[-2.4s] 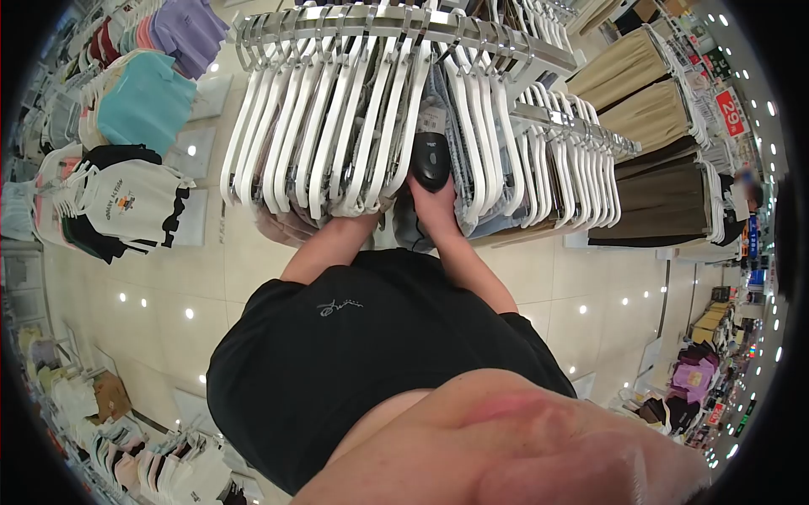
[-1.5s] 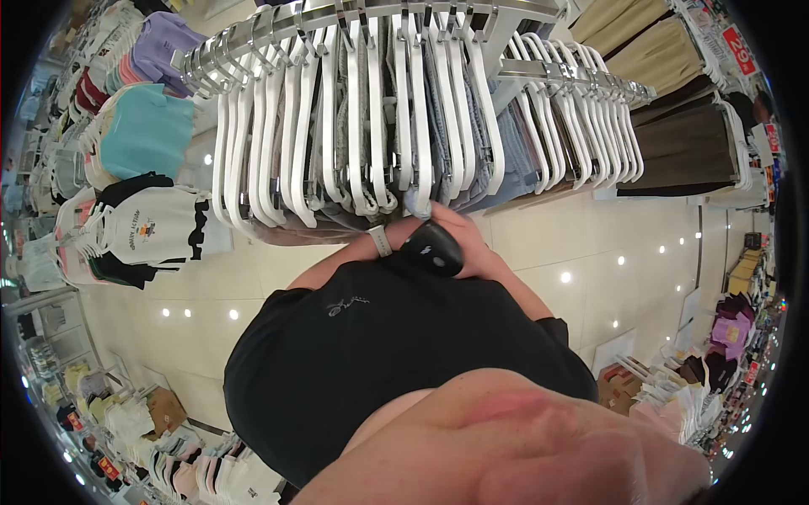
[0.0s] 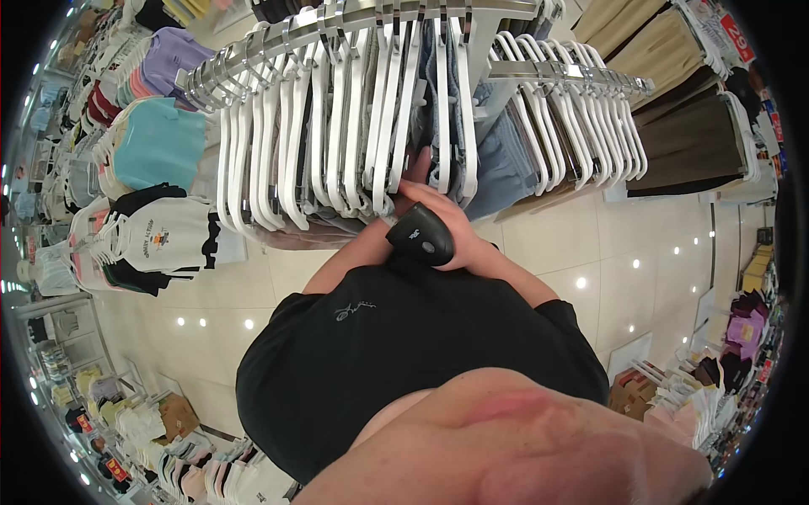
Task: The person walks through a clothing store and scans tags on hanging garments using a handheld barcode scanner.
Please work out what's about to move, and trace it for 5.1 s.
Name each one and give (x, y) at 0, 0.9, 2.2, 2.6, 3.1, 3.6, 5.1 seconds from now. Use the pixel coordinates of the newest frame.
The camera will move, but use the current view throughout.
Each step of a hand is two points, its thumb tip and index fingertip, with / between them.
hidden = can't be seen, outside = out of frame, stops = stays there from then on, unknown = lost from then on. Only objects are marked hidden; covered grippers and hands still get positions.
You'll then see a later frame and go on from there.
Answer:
black handheld barcode scanner: (421, 235) (425, 191) (429, 230) (421, 235) (428, 231) (454, 192) (488, 231)
light blue jeans on white hanger: (444, 114) (444, 114) (431, 108) (424, 109) (424, 106) (420, 107) (434, 106)
left hand: (432, 162)/(439, 145) (408, 138)/(437, 130) (446, 197)/(450, 194) (450, 185)/(453, 171) (445, 110)/(434, 94) (444, 139)/(429, 116) (467, 233)/(475, 227)
right hand: (413, 250)/(403, 209) (414, 210)/(422, 175) (423, 241)/(421, 213) (420, 246)/(413, 222) (429, 246)/(416, 215) (449, 212)/(449, 174) (471, 242)/(477, 209)

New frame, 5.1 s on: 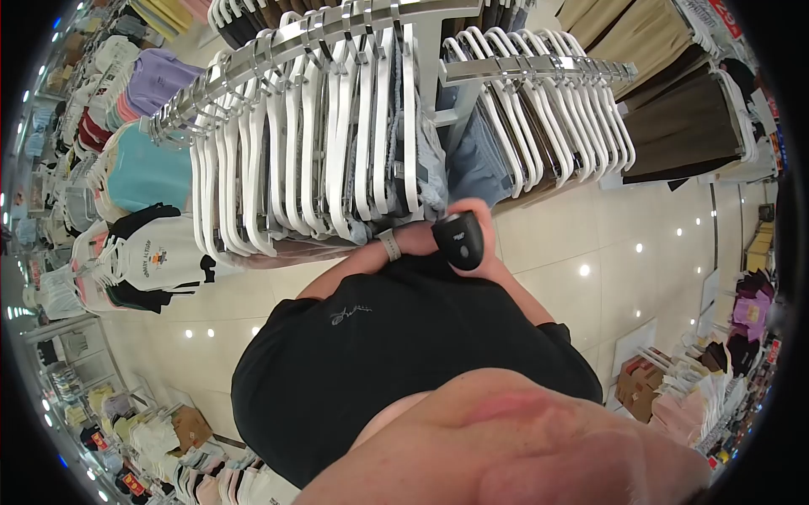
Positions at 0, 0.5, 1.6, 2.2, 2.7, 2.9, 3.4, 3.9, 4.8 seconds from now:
black handheld barcode scanner: (459, 240) (468, 168) (468, 161) (460, 171) (431, 255) (378, 281) (267, 316) (230, 282) (225, 169)
light blue jeans on white hanger: (412, 124) (401, 122) (418, 120) (405, 123) (391, 142) (391, 142) hidden hidden hidden
left hand: (445, 240)/(452, 233) (429, 165)/(429, 144) (437, 162)/(446, 153) (432, 175)/(435, 166) (404, 274)/(410, 282) (376, 318)/(378, 292) (297, 340)/(300, 334) (259, 314)/(257, 307) (214, 216)/(218, 225)
right hand: (442, 253)/(447, 218) (451, 195)/(444, 148) (459, 188)/(457, 179) (449, 197)/(446, 189) (407, 285)/(404, 280) (354, 312)/(348, 298) (264, 342)/(262, 338) (227, 303)/(227, 299) (213, 177)/(213, 175)

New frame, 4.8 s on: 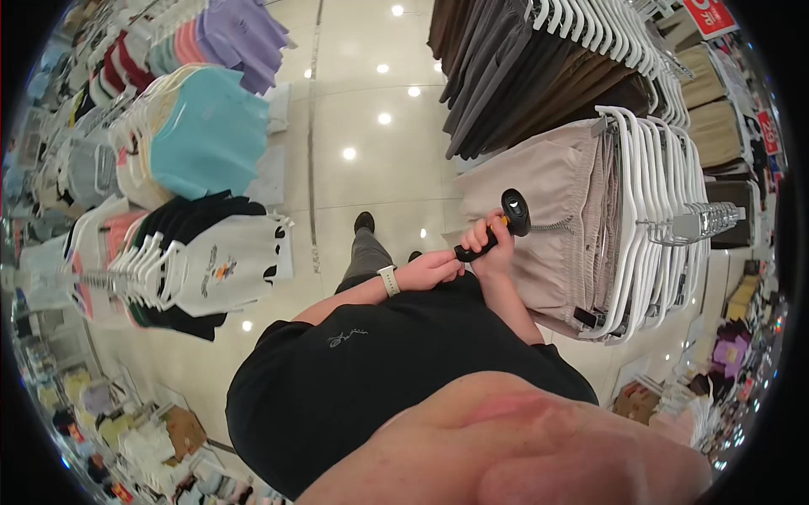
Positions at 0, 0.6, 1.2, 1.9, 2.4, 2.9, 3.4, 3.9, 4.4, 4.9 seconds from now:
black handheld barcode scanner: (512, 213) (413, 119) (461, 121) (534, 121) (505, 46) (486, 20) (488, 37) (493, 27) (519, 64) (490, 50)
gray pants on white hanger: (493, 63) (493, 63) (493, 63) (493, 24) (472, 8) outside outside outside outside outside
left hand: (458, 262)/(455, 274) (367, 173)/(363, 189) (401, 150)/(394, 161) (518, 80)/(522, 57) (478, 54)/(480, 47) (489, 9)/(483, 3) outside outside (501, 45)/(503, 46) (505, 63)/(511, 50)
right hand: (492, 218)/(491, 214) (389, 123)/(388, 122) (437, 111)/(437, 112) (514, 108)/(522, 105) (496, 46)/(508, 24) (480, 25)/outside (477, 37)/(487, 11) (487, 34)/(500, 26) (516, 56)/(528, 50) (492, 55)/(500, 44)

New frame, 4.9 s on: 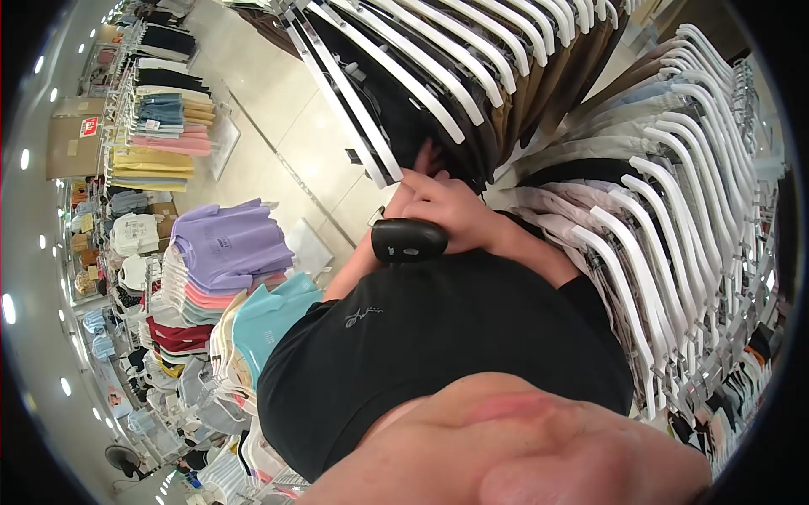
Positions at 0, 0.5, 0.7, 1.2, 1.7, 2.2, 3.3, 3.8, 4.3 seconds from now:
black handheld barcode scanner: (408, 240) (385, 254) (388, 248) (392, 237) (414, 148) (414, 162) (411, 237) (397, 242) (424, 192)
black pants on white hanger: (358, 104) (333, 108) (334, 109) (333, 112) (341, 115) (346, 114) (345, 106) stops
black pants on white hanger: (411, 81) (411, 81) (411, 81) (411, 81) (411, 81) (411, 81) (374, 104) (358, 102) (366, 101)
left hand: (437, 177)/(430, 142) (389, 128)/(360, 115) (374, 119)/(368, 114) (357, 109)/(379, 97) (369, 121)/(399, 119) (377, 124)/(403, 129) (431, 156)/(446, 159) (398, 114)/(405, 100) (372, 99)/(396, 88)
right hand: (415, 237)/(410, 217) (398, 265)/(373, 236) (400, 261)/(376, 232) (401, 250)/(379, 221) (401, 174)/(400, 159) (400, 190)/(401, 162) (416, 252)/(397, 219) (407, 253)/(386, 229) (417, 215)/(415, 172)

